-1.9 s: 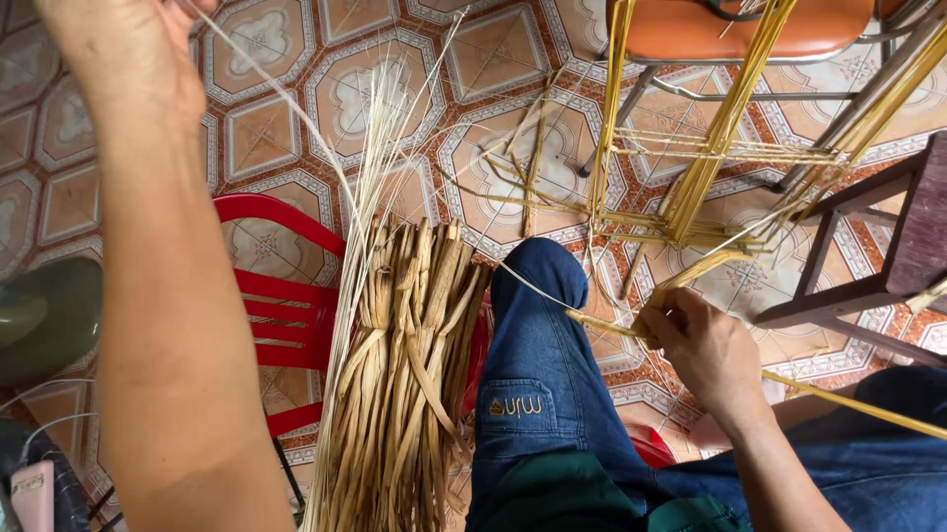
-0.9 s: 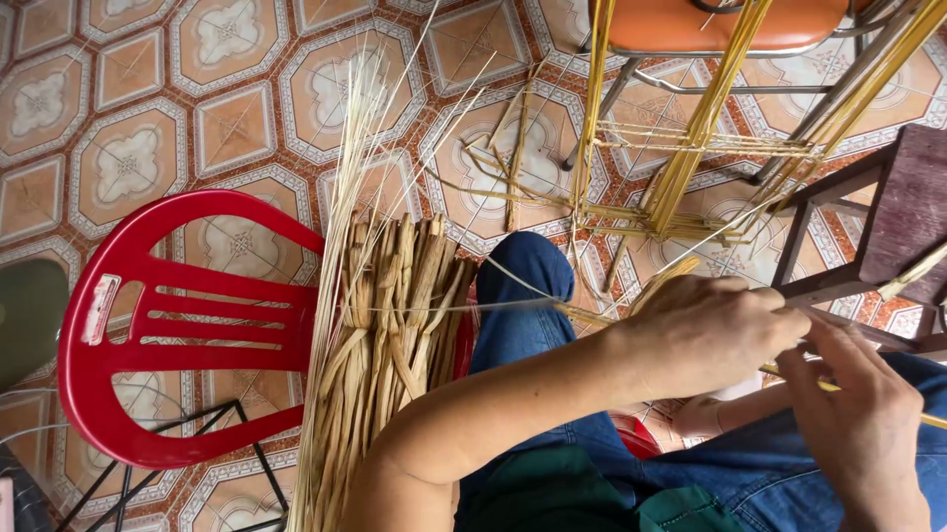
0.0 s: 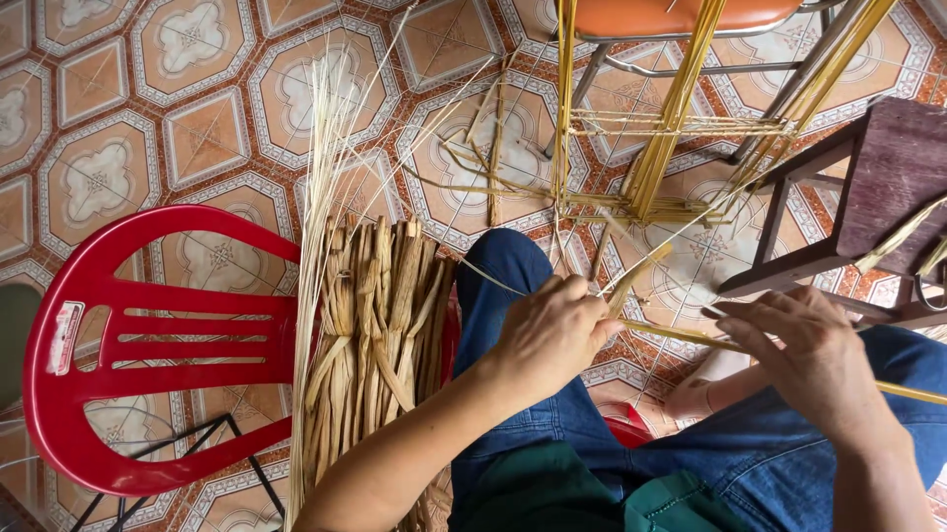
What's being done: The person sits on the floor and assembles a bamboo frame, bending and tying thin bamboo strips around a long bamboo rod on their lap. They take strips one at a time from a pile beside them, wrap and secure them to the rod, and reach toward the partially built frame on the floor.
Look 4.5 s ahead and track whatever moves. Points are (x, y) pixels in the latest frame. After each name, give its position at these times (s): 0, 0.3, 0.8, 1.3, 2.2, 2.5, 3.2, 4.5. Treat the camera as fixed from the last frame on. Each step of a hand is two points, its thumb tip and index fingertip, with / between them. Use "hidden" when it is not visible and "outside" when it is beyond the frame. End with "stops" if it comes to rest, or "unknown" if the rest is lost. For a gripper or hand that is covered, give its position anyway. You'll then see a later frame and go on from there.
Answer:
long yellow frame rod: (740, 349) (721, 343) (763, 350) (717, 337) (761, 352) (760, 355) (774, 350) (756, 347)
flat tan wrapping strip: (633, 275) (632, 298) (674, 260) (705, 243) (814, 250) (712, 283) (663, 308) (713, 274)
thin white bamboo strip: (651, 328) (665, 323) (735, 284) (706, 307) (761, 347) (764, 347) (766, 342) (733, 336)
left hand: (621, 329)/(599, 316) (645, 308)/(609, 299) (648, 301)/(625, 302) (674, 283)/(695, 251) (625, 312)/(644, 287) (607, 306)/(607, 303) (607, 313)/(608, 310) (629, 312)/(620, 311)
right hand: (733, 332)/(728, 313) (714, 343)/(711, 309) (759, 318)/(751, 291) (697, 318)/(693, 309) (630, 321)/(648, 316) (638, 316)/(640, 302) (680, 319)/(676, 314) outside/(865, 277)

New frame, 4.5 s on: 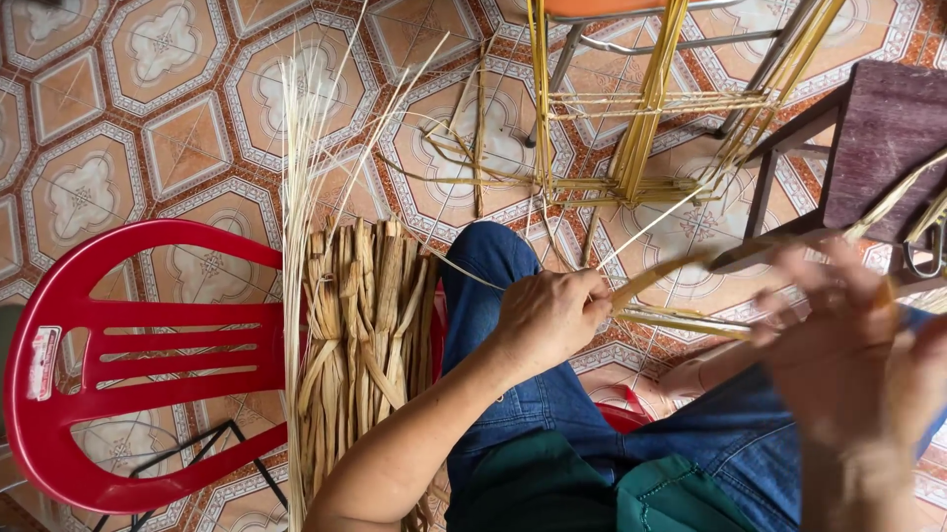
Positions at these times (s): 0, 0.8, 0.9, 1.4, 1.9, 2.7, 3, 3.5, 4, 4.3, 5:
long yellow frame rod: (732, 332) (732, 337) (732, 339) (730, 329) (699, 328) (730, 332) (727, 333) (726, 329) (778, 342) (768, 340) (755, 339)
flat tan wrapping strip: (688, 260) (614, 339) (616, 341) (628, 348) (710, 255) (639, 343) (718, 411) (765, 257) (666, 318) (744, 252) (700, 245)
thin white bamboo strip: (710, 322) (717, 326) (718, 326) (660, 199) (644, 194) (627, 140) (658, 226) (636, 264) (632, 258) (630, 254) (624, 245)
left hand: (607, 305)/(598, 304) (598, 296)/(596, 309) (638, 287)/(634, 299) (633, 272)/(618, 285) (629, 318)/(623, 301) (617, 278)/(587, 287) (592, 272)/(637, 231) (644, 311)/(626, 309) (629, 295)/(623, 306) (623, 300)/(617, 307) (385, 244)/(381, 222)
right hand: outside/(836, 256) (614, 356)/(610, 366) (618, 358)/(607, 365) (635, 363)/(619, 372) (837, 275)/(738, 255) (642, 352)/(639, 350) (702, 349)/(699, 376) (859, 276)/(769, 269) (652, 310)/(655, 305) (648, 282)/(650, 276) (637, 286)/(643, 291)

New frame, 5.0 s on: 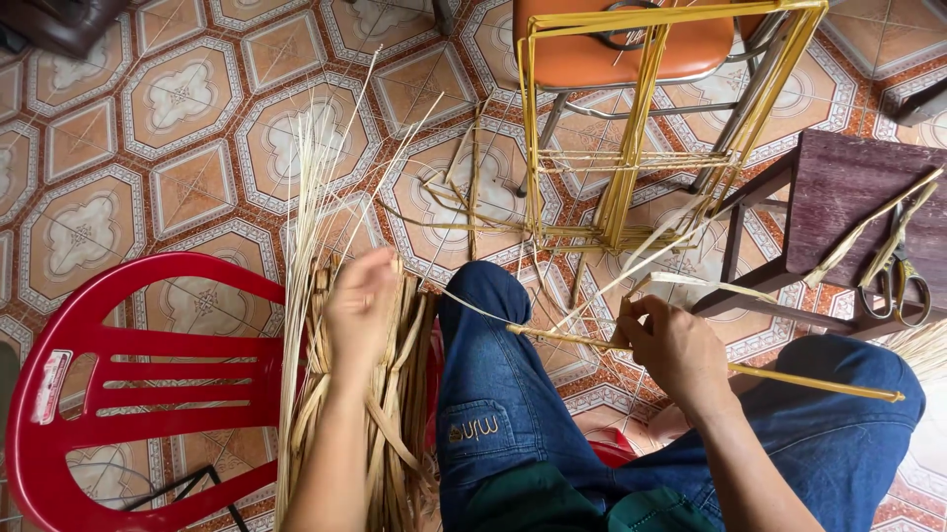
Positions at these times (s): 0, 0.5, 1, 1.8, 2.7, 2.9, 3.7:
long yellow frame rod: (734, 368) (633, 353) (740, 371) (737, 371) (692, 360) stops
flat tan wrapping strip: (681, 279) (618, 271) (621, 271) (626, 272) (623, 315) stops
thin white bamboo strip: hidden hidden (294, 327) (189, 175) (499, 246) (588, 291) (588, 329)
left hand: (391, 272)/(388, 252) (250, 367)/(250, 362) (315, 343)/(313, 347) (214, 281)/(222, 274) (495, 241)/(495, 228) (590, 296)/(590, 285) (609, 277)/(624, 277)
right hand: (624, 317)/(630, 322) (621, 317)/(629, 316) (626, 319)/(634, 317) (628, 319)/(633, 320) (680, 295)/(688, 276) (714, 287)/(693, 255) (579, 347)/(568, 357)

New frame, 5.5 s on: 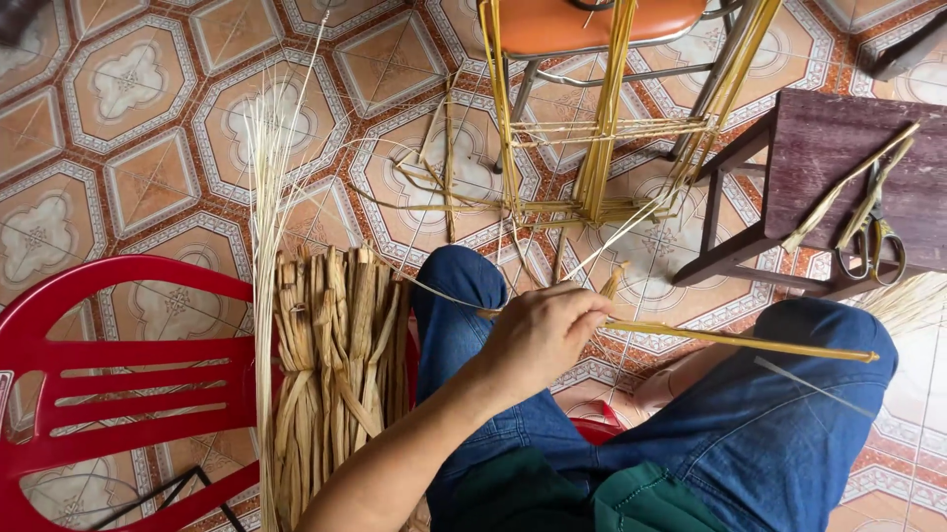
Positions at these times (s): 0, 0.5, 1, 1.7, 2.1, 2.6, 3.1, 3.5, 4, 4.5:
long yellow frame rod: (681, 332) (686, 339) (685, 338) (725, 348) (725, 352) (682, 339) (678, 342) (662, 344) (687, 346) (684, 348)
flat tan wrapping strip: (613, 282) (619, 288) (600, 219) (824, 255) (659, 283) (646, 331) (613, 359) (710, 330) (629, 351) (617, 362)
thin white bamboo strip: (651, 327) (657, 331) (656, 327) (736, 354) (739, 361) (739, 340) (704, 336) (656, 330) (706, 338) (705, 339)
left hand: (605, 314)/(605, 309) (628, 312)/(625, 295) (589, 271)/(604, 258) (759, 284)/(794, 259) (591, 336)/(595, 300) (588, 331)/(593, 331) (589, 341)/(602, 329) (611, 335)/(602, 333) (616, 326)/(606, 334) (640, 346)/(628, 335)

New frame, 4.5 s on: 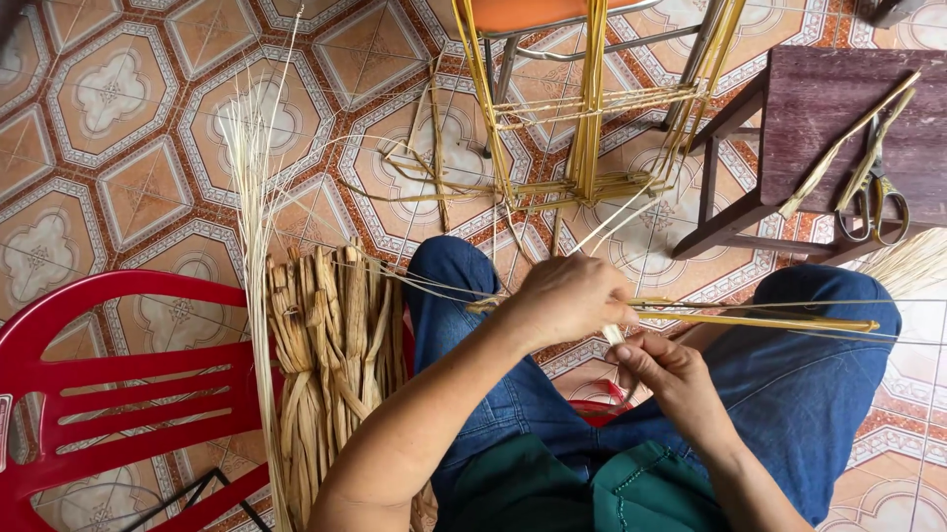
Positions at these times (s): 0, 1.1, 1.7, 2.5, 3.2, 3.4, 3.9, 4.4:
long yellow frame rod: (675, 318) (676, 317) (671, 313) (658, 304) (658, 304) (658, 304) (660, 308) (668, 310)
flat tan wrapping strip: (614, 337) (702, 259) (630, 317) (675, 366) (692, 315) (691, 315) (686, 280) (678, 219)
thin white bamboo strip: (695, 306) (703, 165) (688, 163) (590, 187) (584, 139) (627, 213) (602, 175) (625, 236)
left hand: (634, 319)/(622, 308) (625, 300)/(602, 280) (618, 298)/(605, 282) (572, 228)/(585, 233) (457, 224)/(446, 207) (581, 294)/(585, 261) (633, 299)/(616, 293) (634, 299)/(619, 301)
right hand: (623, 353)/(610, 358) (812, 286)/(734, 252) (650, 346)/(654, 313) (676, 340)/(652, 350) (690, 282)/(684, 314) (689, 278)/(682, 309) (707, 274)/(667, 258) (682, 295)/(677, 277)

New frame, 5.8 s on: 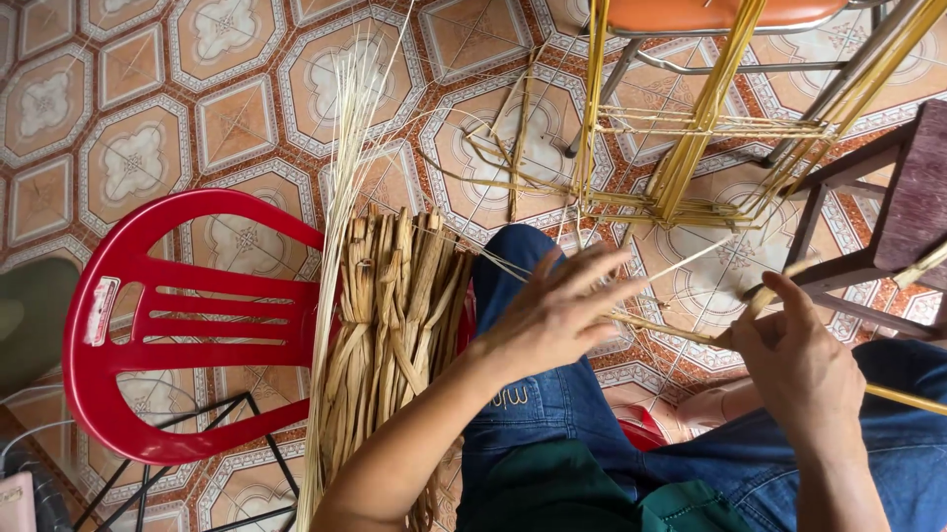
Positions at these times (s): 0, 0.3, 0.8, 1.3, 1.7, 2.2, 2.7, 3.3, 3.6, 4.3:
flat tan wrapping strip: (769, 291) (770, 288) (776, 283) (785, 289) (787, 288) (762, 299) (754, 302) stops
thin white bamboo strip: hidden hidden (322, 251) (260, 157) (197, 259) (394, 169) (583, 316) (578, 326) (573, 327) (580, 334)
left hand: (612, 327)/(627, 282) (361, 235)/(356, 222) (320, 266)/(318, 264) (227, 227)/(227, 208) (24, 187)/outside (381, 144)/(395, 139) (749, 393)/(733, 370) (342, 186)/(345, 182) (345, 199)/(352, 202) (348, 171)/(347, 168)
right hand: (739, 326)/(774, 277) (739, 324)/(774, 274) (742, 323)/(766, 280) (743, 325)/(771, 280) (750, 323)/(777, 279) (766, 319)/(798, 288) (896, 356)/(850, 348) (837, 314)/(806, 310) (818, 304)/(792, 306) (818, 310)/(790, 307)

